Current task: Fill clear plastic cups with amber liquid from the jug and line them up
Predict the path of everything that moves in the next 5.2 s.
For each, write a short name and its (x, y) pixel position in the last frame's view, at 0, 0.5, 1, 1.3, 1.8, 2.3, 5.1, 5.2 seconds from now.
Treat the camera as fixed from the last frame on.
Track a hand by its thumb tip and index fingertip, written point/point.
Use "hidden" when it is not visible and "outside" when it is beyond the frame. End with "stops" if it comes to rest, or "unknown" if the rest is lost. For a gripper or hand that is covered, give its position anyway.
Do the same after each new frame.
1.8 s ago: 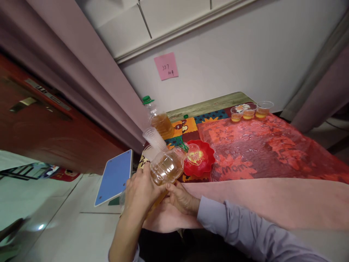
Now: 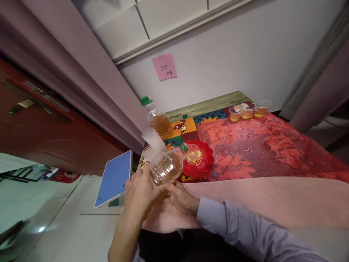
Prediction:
open plastic jug with green handle: (162, 170) (162, 170) (163, 170) (163, 170) (160, 169) (132, 190) (128, 197) (131, 195)
left hand: (163, 182)/(152, 171) (164, 182)/(153, 170) (164, 181)/(153, 168) (164, 181)/(153, 168) (164, 183)/(145, 166) (140, 198)/(124, 191) (142, 206)/(139, 206) (142, 206)/(140, 204)
right hand: (165, 185)/(160, 178) (165, 185)/(160, 177) (165, 184)/(160, 176) (165, 184)/(160, 177) (163, 188)/(162, 173) (159, 199)/(156, 181) (209, 98)/(213, 93) (195, 114)/(196, 111)

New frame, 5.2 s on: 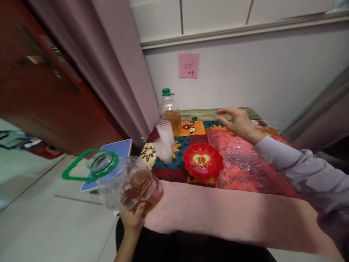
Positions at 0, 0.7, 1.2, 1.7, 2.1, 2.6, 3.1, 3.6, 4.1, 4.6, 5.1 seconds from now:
open plastic jug with green handle: (130, 185) (136, 183) (135, 183) (132, 181) (131, 182) (133, 182) (162, 165) (168, 165) (171, 167) stops
clear plastic cup: hidden (162, 149) (167, 131) (202, 156) stops
left hand: (141, 199)/(137, 197) (143, 204)/(136, 189) (144, 203)/(136, 189) (144, 199)/(135, 189) (143, 199)/(135, 189) (146, 195)/(129, 181) (168, 185)/(148, 163) (167, 184)/(153, 162) (168, 179)/(160, 163) (170, 179)/(161, 165) (171, 179)/(161, 165)
right hand: (216, 117)/(216, 114) (165, 150)/(164, 152) (171, 139)/(171, 141) (206, 158)/(205, 160) (207, 158)/(206, 148) (151, 197)/(154, 173) (161, 190)/(165, 171) (167, 187)/(163, 173) (170, 182)/(165, 173) stops

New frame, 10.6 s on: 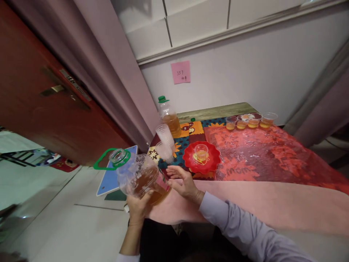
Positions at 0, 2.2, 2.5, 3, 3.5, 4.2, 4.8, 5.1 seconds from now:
clear plastic cup: hidden hidden hidden (163, 150) (164, 149) (199, 149) (200, 153) (200, 153)
left hand: (152, 185)/(139, 177) (152, 192)/(147, 193) (155, 192)/(152, 190) (155, 194)/(150, 184) (155, 195)/(147, 183) (156, 192)/(151, 186) (156, 190)/(150, 183) (155, 191)/(141, 179)
right hand: (165, 184)/(166, 170) (215, 121)/(221, 115) (188, 129)/(188, 129) (164, 152)/(165, 154) (165, 151)/(167, 153) (202, 151)/(200, 152) (195, 157)/(192, 154) (158, 188)/(162, 164)

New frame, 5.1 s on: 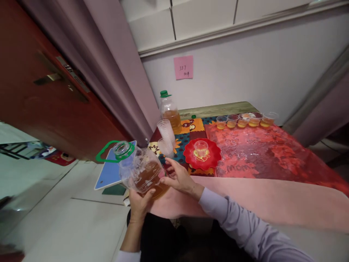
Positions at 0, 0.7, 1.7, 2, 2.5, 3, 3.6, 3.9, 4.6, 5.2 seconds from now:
open plastic jug with green handle: (142, 172) (165, 159) (170, 159) (171, 159) stops
left hand: (155, 185)/(141, 173) (170, 173)/(151, 157) (170, 170)/(160, 158) (170, 170)/(161, 160) (171, 169)/(162, 160) stops
right hand: (158, 182)/(163, 159) (166, 176)/(166, 164) (170, 173)/(166, 167) (172, 172)/(166, 165) (172, 171)/(167, 164) (172, 170)/(167, 165) stops

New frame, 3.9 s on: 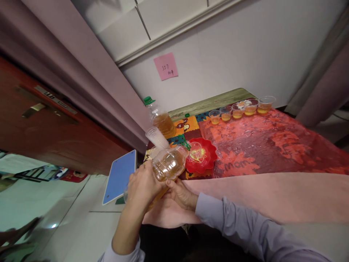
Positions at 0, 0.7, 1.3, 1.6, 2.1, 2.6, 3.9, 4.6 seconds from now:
open plastic jug with green handle: (165, 167) (165, 168) (165, 168) (165, 168) (165, 169) (166, 169) (154, 169) (136, 189)
left hand: (165, 179)/(155, 169) (165, 178)/(154, 169) (166, 179)/(154, 170) (165, 179)/(154, 170) (165, 179)/(155, 170) (165, 179)/(154, 170) (159, 180)/(140, 170) (149, 199)/(137, 194)
right hand: (166, 182)/(162, 174) (166, 181)/(161, 174) (166, 181)/(160, 175) (166, 182)/(161, 175) (165, 182)/(160, 176) (165, 182)/(160, 175) (163, 187)/(161, 170) (171, 185)/(172, 180)

